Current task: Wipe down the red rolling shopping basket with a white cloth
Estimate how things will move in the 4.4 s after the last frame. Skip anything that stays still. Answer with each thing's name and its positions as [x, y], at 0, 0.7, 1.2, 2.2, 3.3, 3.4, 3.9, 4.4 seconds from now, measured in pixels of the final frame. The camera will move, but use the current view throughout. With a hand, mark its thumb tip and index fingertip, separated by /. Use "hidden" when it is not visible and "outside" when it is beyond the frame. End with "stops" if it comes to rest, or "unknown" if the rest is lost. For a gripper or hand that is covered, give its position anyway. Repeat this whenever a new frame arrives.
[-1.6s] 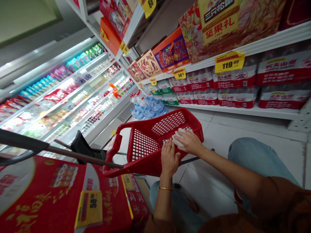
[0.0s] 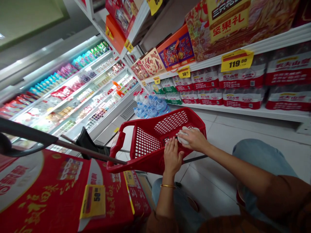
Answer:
white cloth: [183, 137] [198, 129] [181, 139] [197, 131] [189, 133] [192, 133] [196, 130] [185, 137]
right hand: [182, 142]/[179, 136] [196, 132]/[193, 128] [179, 143]/[174, 136] [195, 134]/[191, 129] [189, 139]/[184, 133] [191, 137]/[186, 132] [193, 134]/[189, 127] [184, 143]/[178, 135]

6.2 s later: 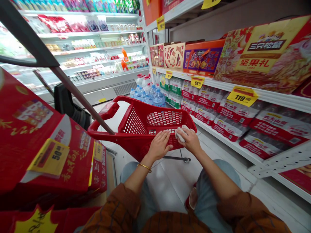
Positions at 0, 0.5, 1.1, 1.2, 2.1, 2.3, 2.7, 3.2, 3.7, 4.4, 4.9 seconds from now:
red rolling shopping basket: [144, 129] [146, 128] [145, 119] [145, 117] [146, 108] [146, 108] [146, 109] [147, 110] [148, 111] [147, 110] [148, 109]
white cloth: [180, 135] [187, 131] [178, 123] [176, 121] [173, 116] [170, 118] [169, 119] [170, 126] [167, 123] [167, 124] [168, 122]
left hand: [173, 145]/[171, 134] [171, 140]/[170, 130] [163, 128]/[162, 121] [161, 126]/[161, 119] [161, 115]/[161, 111] [161, 115]/[162, 111] [161, 114]/[162, 111] [162, 118]/[163, 111] [160, 123]/[164, 115] [156, 126]/[158, 118] [158, 124]/[159, 116]
right hand: [179, 137]/[177, 131] [185, 132]/[184, 126] [176, 124]/[175, 119] [174, 122]/[173, 117] [170, 119]/[170, 114] [165, 122]/[164, 117] [165, 123]/[162, 118] [167, 130]/[162, 128] [163, 129]/[159, 126] [163, 129]/[159, 126] [164, 126]/[160, 123]

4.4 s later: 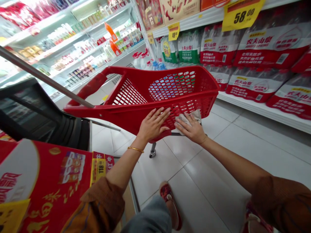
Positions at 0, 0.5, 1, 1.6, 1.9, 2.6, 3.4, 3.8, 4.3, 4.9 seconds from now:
white cloth: [188, 120] [189, 116] [190, 112] [184, 113] [185, 121] [187, 111] [186, 122] [190, 116] [193, 112] [193, 120]
left hand: [168, 127]/[170, 113] [173, 124]/[171, 109] [174, 123]/[171, 107] [173, 128]/[169, 109] [173, 127]/[168, 110] [172, 131]/[169, 113] [171, 129]/[168, 112] [172, 132]/[168, 114] [174, 134]/[170, 115] unknown
right hand: [181, 129]/[175, 126] [183, 124]/[175, 121] [183, 121]/[175, 117] [177, 122]/[170, 118] [181, 127]/[174, 126] [177, 122]/[172, 116] [185, 128]/[178, 127] [186, 125]/[179, 124] [187, 120]/[181, 115] [191, 126]/[184, 124]

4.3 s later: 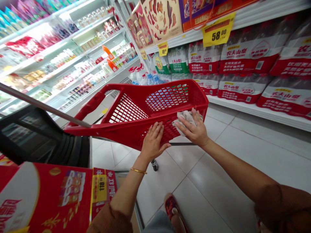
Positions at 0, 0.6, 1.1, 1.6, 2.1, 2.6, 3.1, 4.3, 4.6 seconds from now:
white cloth: [186, 120] [188, 127] [185, 130] [178, 126] [179, 131] [185, 130] [190, 123] [185, 113] [191, 110]
right hand: [182, 128]/[174, 125] [187, 133]/[180, 133] [183, 139]/[176, 138] [171, 136]/[166, 129] [177, 138]/[170, 136] [182, 139]/[176, 137] [185, 131]/[179, 127] [182, 121]/[175, 111] [192, 114]/[186, 110]

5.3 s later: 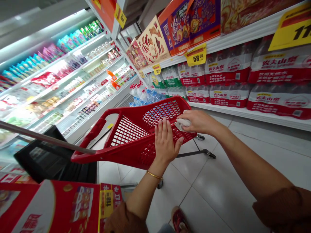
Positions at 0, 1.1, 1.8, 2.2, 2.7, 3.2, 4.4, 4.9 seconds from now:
red rolling shopping basket: [140, 135] [144, 141] [148, 146] [147, 148] [147, 147] [145, 145] [139, 147] [140, 146]
white cloth: [183, 123] [189, 139] [189, 168] [196, 177] [205, 193] [212, 183] [199, 180] [204, 164]
left hand: [181, 138]/[168, 121] [186, 151]/[178, 132] [180, 171]/[179, 150] [188, 193]/[180, 152] [197, 209]/[188, 161] [202, 209]/[194, 164] [204, 212]/[186, 163] [207, 214]/[191, 166]
right hand: [183, 126]/[179, 123] [188, 145]/[186, 137] [190, 178]/[186, 160] [190, 196]/[182, 175] [204, 207]/[192, 189] [215, 191]/[201, 177] [193, 189]/[185, 173] [202, 171]/[194, 164]

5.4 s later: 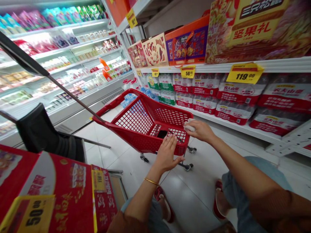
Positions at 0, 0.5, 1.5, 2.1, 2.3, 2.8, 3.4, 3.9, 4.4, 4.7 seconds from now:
white cloth: [190, 127] [181, 141] [189, 124] [183, 139] [186, 136] [190, 125] [182, 138] [189, 127] [187, 130] [183, 138]
right hand: [188, 130]/[185, 127] [178, 145]/[175, 138] [187, 127]/[184, 124] [181, 143]/[177, 137] [184, 139]/[180, 134] [188, 127]/[185, 124] [180, 141]/[176, 136] [188, 129]/[185, 127] [184, 133]/[180, 127] [181, 142]/[176, 136]

